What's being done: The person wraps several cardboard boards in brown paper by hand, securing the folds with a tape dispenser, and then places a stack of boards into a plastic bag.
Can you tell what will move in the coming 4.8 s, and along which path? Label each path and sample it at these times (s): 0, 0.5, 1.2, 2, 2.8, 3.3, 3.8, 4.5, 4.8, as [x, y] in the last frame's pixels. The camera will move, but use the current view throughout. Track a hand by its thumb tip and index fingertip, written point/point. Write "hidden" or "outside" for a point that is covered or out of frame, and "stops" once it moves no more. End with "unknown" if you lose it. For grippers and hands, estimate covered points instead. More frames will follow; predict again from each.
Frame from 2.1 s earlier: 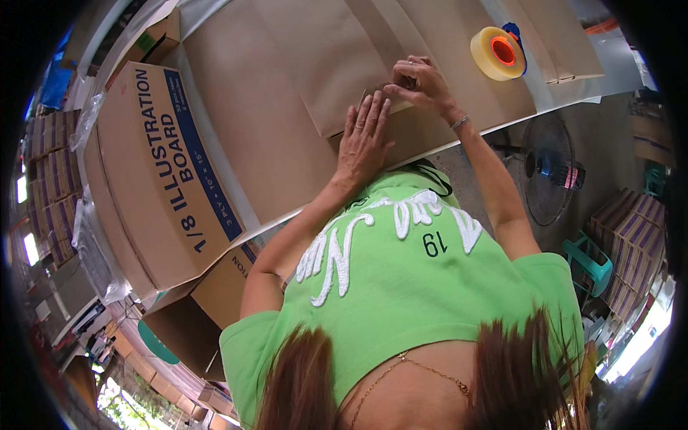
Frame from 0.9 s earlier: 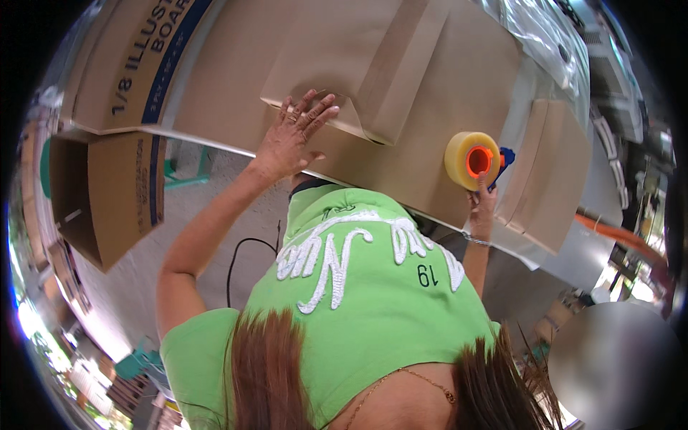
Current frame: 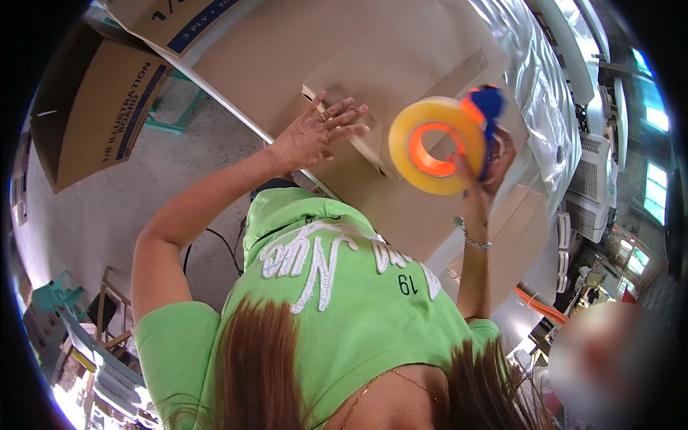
orange and blue tape dispenser: [445, 142] [388, 121] [385, 121] [383, 122] [372, 113] [373, 120] [379, 130] [391, 131] [394, 134]
brown paper-wrapped board package: [398, 91] [401, 71] [411, 66] [411, 66] [411, 66] [411, 66] [411, 66] [441, 108] [439, 112]
left hand: [333, 159]/[368, 128] [330, 151]/[362, 129] [361, 74]/[363, 92] [365, 86]/[375, 97] [327, 61]/[328, 63] [326, 67]/[328, 67] [317, 64]/[318, 61] [352, 117]/[321, 103] [349, 116]/[319, 102]
right hand: [461, 155]/[481, 127] [397, 158]/[392, 127] [396, 157]/[388, 127] [399, 154]/[386, 123] [381, 141]/[374, 106] [371, 118]/[365, 98] [360, 108]/[356, 89] [353, 102]/[349, 89] [355, 101]/[360, 96]

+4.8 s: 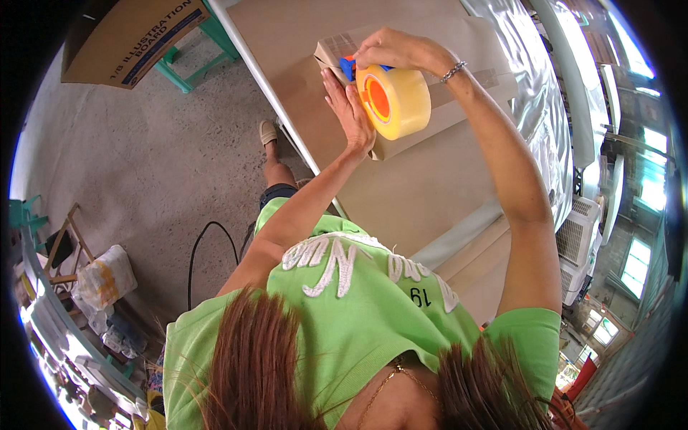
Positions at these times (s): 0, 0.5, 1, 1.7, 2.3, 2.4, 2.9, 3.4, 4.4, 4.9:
orange and blue tape dispenser: [388, 98] [402, 129] [414, 157] [422, 198] [418, 195] [421, 194] [441, 209] [400, 98] [373, 49] [425, 119]
brown paper-wrapped board package: [439, 90] [427, 70] [416, 77] [420, 81] [416, 79] [415, 78] [418, 74] [420, 55] [431, 60] [420, 68]
right hand: [358, 64]/[365, 67] [379, 97]/[375, 87] [400, 140]/[399, 120] [422, 215]/[420, 183] [419, 199]/[413, 171] [419, 193]/[412, 168] [440, 189]/[429, 171] [401, 120]/[408, 89] [372, 56]/[379, 23] [426, 134]/[444, 109]

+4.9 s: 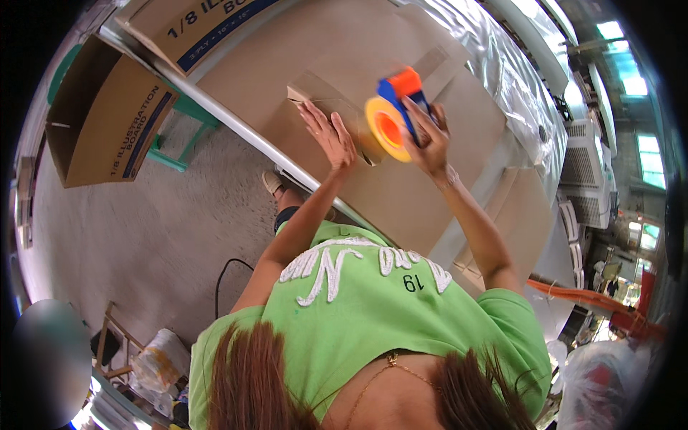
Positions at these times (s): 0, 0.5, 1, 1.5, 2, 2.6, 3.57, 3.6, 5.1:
orange and blue tape dispenser: [398, 114] [456, 198] [451, 200] [459, 195] [459, 195] [457, 202] [463, 214] stops
brown paper-wrapped board package: [376, 73] [375, 80] [378, 80] [384, 75] [384, 75] [384, 75] [394, 68] [392, 68] [353, 79]
left hand: [334, 113]/[306, 102] [372, 153]/[378, 121] [369, 166]/[392, 140] [362, 145]/[378, 133] [342, 121]/[355, 121] [321, 27]/[327, 25] [439, 55]/[440, 63] [445, 63]/[447, 70] [311, 44]/[318, 41]
right hand: [403, 126]/[407, 99] [476, 211]/[479, 202] [468, 214]/[475, 212] [514, 364]/[483, 344] [291, 421]/[229, 386] [431, 196]/[465, 202] [294, 94]/[311, 78] [288, 99]/[300, 78] [394, 136]/[404, 129]

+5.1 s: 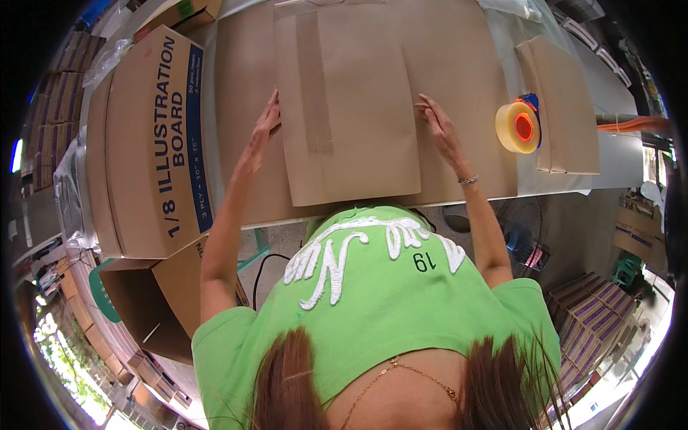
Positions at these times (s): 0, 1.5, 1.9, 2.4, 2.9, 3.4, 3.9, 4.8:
brown paper-wrapped board package: [346, 99] [350, 99] [352, 101] [356, 109] [357, 111] [349, 103] [353, 97] [346, 105]
left hand: [278, 105]/[276, 92] [310, 187]/[309, 163] [319, 188]/[327, 168] [312, 191]/[326, 172] [318, 194]/[332, 170] [329, 196]/[335, 172] [334, 213]/[336, 186] [348, 227]/[344, 191]
right hand: [422, 112]/[420, 94] [408, 165]/[406, 149] [404, 168]/[393, 160] [410, 179]/[401, 176] [395, 178]/[382, 167] [373, 188]/[363, 169] [373, 210]/[362, 195] [363, 212]/[360, 192]

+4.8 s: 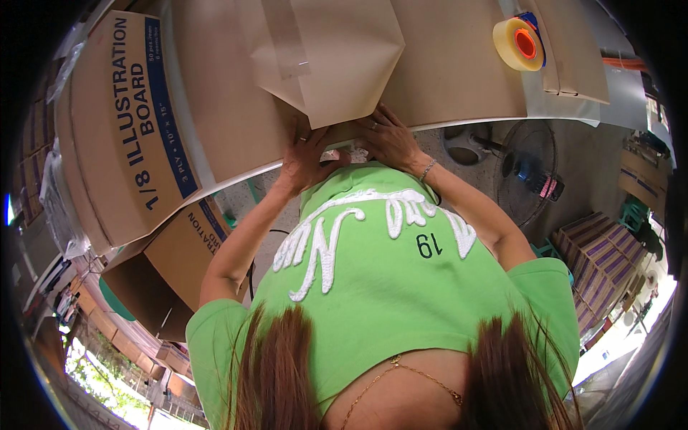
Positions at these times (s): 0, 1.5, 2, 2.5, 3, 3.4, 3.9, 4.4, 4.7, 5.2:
left hand: [344, 162]/[333, 124] [247, 77]/[264, 88] [259, 75]/[266, 89] [263, 72]/[268, 85] [272, 65]/[277, 78] [287, 74]/[293, 84] [305, 100]/[310, 107] [309, 110]/[315, 118] [311, 116]/[313, 125] [321, 123]/[319, 131]
right hand: [358, 143]/[351, 121] [403, 40]/[397, 64] [394, 38]/[401, 67] [397, 36]/[398, 62] [398, 32]/[398, 60] [394, 47]/[387, 69] [375, 89]/[375, 106] [372, 97]/[378, 116] [373, 104]/[382, 121] [373, 105]/[383, 124]

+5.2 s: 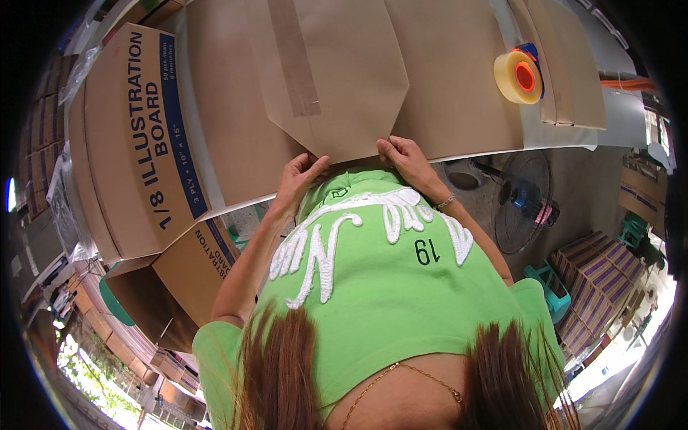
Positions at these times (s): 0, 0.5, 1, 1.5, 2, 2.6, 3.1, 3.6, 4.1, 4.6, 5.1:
left hand: [328, 157]/[325, 164] [297, 124]/[303, 136] [293, 125]/[291, 136] [285, 122]/[281, 137] [275, 19]/[267, 12] [337, 35]/[319, 5] [342, 93]/[337, 63] [340, 24]/outside [350, 98]/[348, 57] [352, 112]/[351, 61] [353, 114]/[351, 59]
right hand: [377, 142]/[385, 158] [383, 119]/[386, 141] [394, 90]/[397, 106] [397, 96]/[399, 110] [361, 2]/outside [328, 18]/outside [343, 81]/[333, 51] [351, 1]/outside [355, 75]/[347, 41] [367, 104]/[354, 54] [372, 108]/[352, 52]

